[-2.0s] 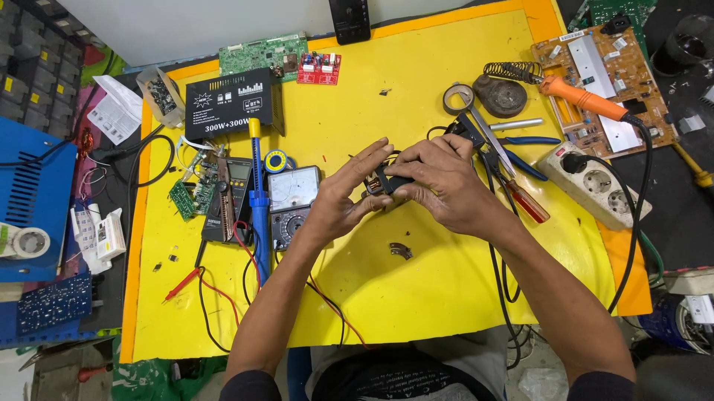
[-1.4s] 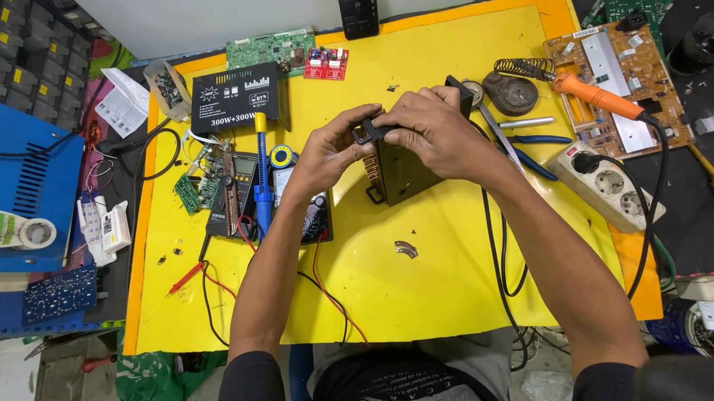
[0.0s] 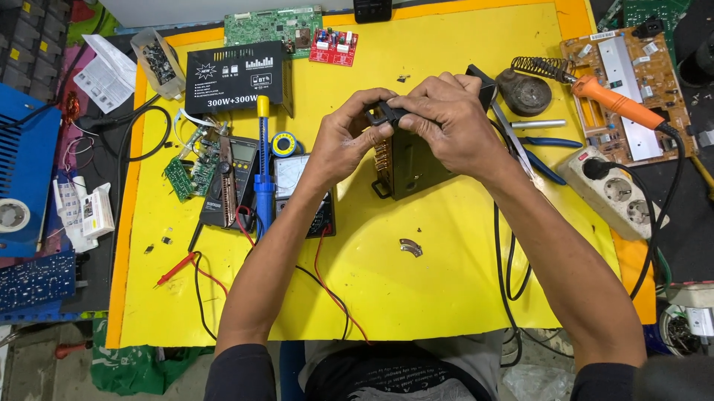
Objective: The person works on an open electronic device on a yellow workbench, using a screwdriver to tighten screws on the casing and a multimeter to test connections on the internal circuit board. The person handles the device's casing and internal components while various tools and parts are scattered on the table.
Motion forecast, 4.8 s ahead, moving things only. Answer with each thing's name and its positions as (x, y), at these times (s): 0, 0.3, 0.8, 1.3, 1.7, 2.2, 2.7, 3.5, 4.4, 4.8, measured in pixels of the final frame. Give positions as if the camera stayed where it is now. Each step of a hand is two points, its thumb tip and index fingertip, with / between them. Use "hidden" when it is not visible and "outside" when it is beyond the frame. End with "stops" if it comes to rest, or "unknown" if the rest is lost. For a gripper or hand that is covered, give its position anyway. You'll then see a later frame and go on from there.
open black amplifier chassis: (422, 147) (422, 144) (431, 132) (438, 124) (428, 139) (415, 147) (412, 144) (410, 147) (417, 151) (454, 168)
left hand: (392, 128)/(391, 100) (389, 119)/(389, 79) (394, 174)/(384, 144) (395, 149)/(396, 144) (401, 164)/(386, 141) (382, 155)/(361, 145) (383, 150)/(383, 160) (399, 179)/(381, 170) (407, 187)/(378, 164) (389, 183)/(406, 142)
right hand: (400, 121)/(389, 103) (398, 110)/(388, 92) (428, 84)/(419, 72) (441, 49)/(428, 45) (419, 69)/(408, 72) (382, 115)/(384, 79) (390, 172)/(394, 107) (400, 222)/(413, 152) (471, 166)/(464, 161) (472, 197)/(468, 176)

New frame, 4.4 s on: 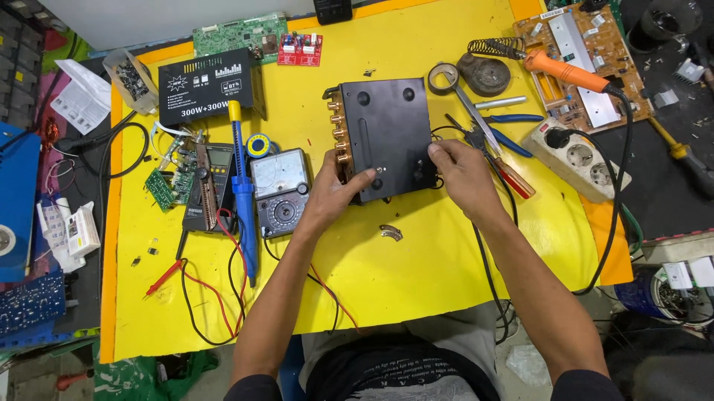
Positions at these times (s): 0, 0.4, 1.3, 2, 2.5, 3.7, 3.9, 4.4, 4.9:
open black amplifier chassis: (384, 138) (420, 150) (370, 163) (370, 169) (380, 162) (381, 157) stops
red-handled screwdriver: (502, 167) (502, 167) (502, 167) (497, 165) (533, 185) (486, 219) (499, 208) (482, 161) (477, 161)
left hand: (374, 171)/(348, 154) (361, 172)/(370, 129) (341, 125)/(362, 106) (326, 125)/(362, 99) (337, 133)/(347, 116) (405, 202)/(402, 189) (402, 200)/(401, 190) (411, 212)/(399, 180) (407, 182)/(406, 189)
right hand: (434, 146)/(429, 143) (437, 175)/(434, 156) (403, 233)/(403, 222) (504, 178)/(515, 161) (551, 198)/(547, 187) (497, 226)/(498, 216) (513, 216)/(510, 209) (458, 179)/(463, 171) (424, 189)/(422, 186)

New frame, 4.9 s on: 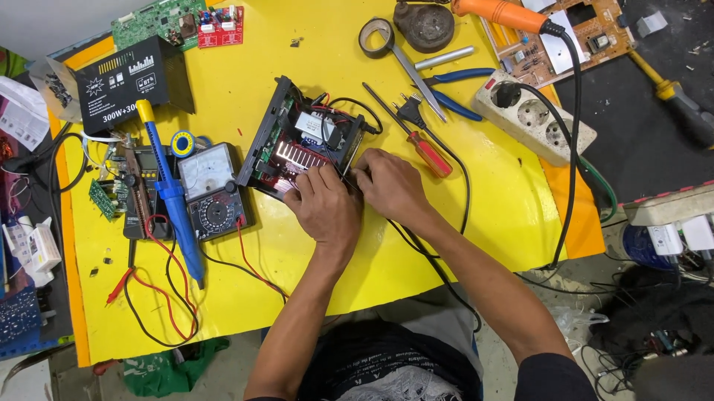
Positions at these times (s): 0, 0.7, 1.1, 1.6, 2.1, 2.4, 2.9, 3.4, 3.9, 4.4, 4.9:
red-handled screwdriver: (413, 136) (413, 136) (414, 137) (441, 169) (435, 175) (436, 176) (453, 166) (433, 203) (423, 207) (424, 205) (428, 195)
loose black cable: (435, 264) (436, 267) (419, 246) (419, 246) (419, 246) (419, 253) (286, 324) (345, 331) (386, 336) stops
left hand: (332, 170)/(333, 178) (338, 176)/(330, 173) (343, 194)/(327, 171) (345, 179)/(331, 166) (381, 247)/(375, 222) (401, 248)/(400, 244) (136, 339)/(128, 332) unknown
right hand: (358, 174)/(359, 169) (363, 186)/(365, 185) (421, 154)/(433, 141) (450, 188)/(454, 176) (443, 198)/(449, 178) (443, 196)/(449, 177) (455, 189)/(460, 171) (433, 217)/(438, 194) (421, 218)/(426, 202) (424, 213)/(426, 199) (428, 202)/(430, 188)

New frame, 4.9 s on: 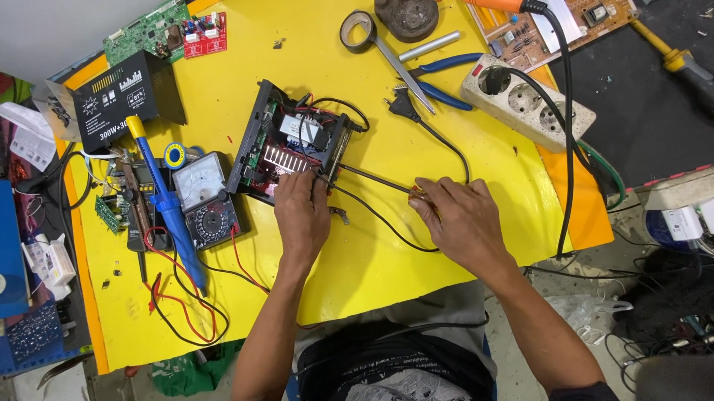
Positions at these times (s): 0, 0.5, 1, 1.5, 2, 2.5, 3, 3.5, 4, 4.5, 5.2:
red-handled screwdriver: (414, 193) (415, 193) (414, 190) (413, 188) (414, 188) (414, 186) (412, 183) (408, 175) (405, 177) (401, 178) (403, 183)
right hand: (412, 201)/(415, 186) (409, 200)/(422, 189) (407, 198)/(425, 192) (403, 195)/(428, 186) (402, 194)/(425, 187) (404, 192)/(428, 184) (401, 188)/(420, 175) (391, 181)/(404, 176) (386, 176)/(401, 177) (378, 177)/(392, 176) (361, 177)/(376, 172)

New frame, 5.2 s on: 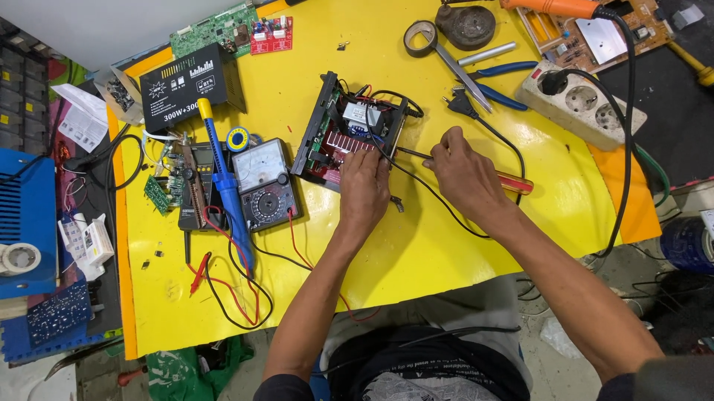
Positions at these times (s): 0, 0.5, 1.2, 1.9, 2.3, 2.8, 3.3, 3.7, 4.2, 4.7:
red-handled screwdriver: (466, 168) (466, 173) (515, 123) (483, 216) (467, 205) (462, 206) (465, 199) (462, 196) (457, 194) (454, 198)
left hand: (382, 160)/(384, 155) (382, 160)/(384, 155) (371, 185)/(368, 172) (378, 193)/(371, 175) stops
right hand: (426, 161)/(439, 158) (420, 156)/(436, 154) (503, 120)/(507, 127) (480, 227)/(473, 216) (456, 215)/(448, 201) (453, 212)/(441, 202) (455, 203)/(450, 197) (454, 198)/(455, 202) (451, 194)/(454, 197) (439, 193)/(445, 198)

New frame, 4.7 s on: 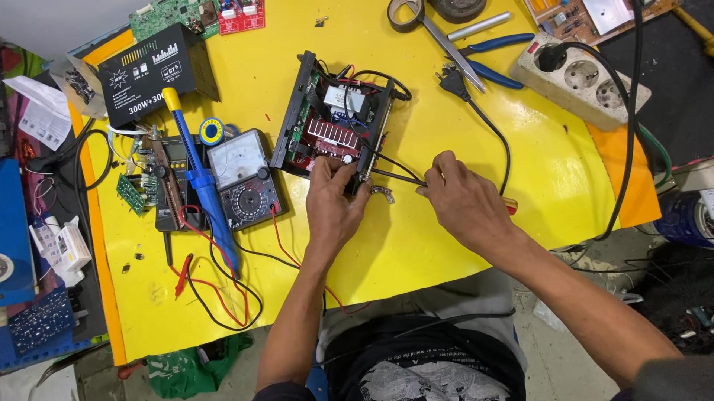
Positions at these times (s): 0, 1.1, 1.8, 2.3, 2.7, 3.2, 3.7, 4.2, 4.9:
left hand: (366, 181)/(359, 164) (365, 182)/(357, 164) (366, 181)/(358, 164) (366, 181)/(358, 164) (366, 182)/(358, 164) (365, 184)/(358, 164) (361, 193)/(352, 160) (361, 193)/(348, 164) (292, 136)/(268, 114)
right hand: (429, 182)/(436, 187) (413, 180)/(428, 175) (407, 178)/(417, 177) (397, 178)/(410, 179) (390, 176)/(405, 176) (389, 175)/(408, 175) (378, 175)/(383, 173) (376, 171)/(378, 172) (391, 130)/(398, 133)

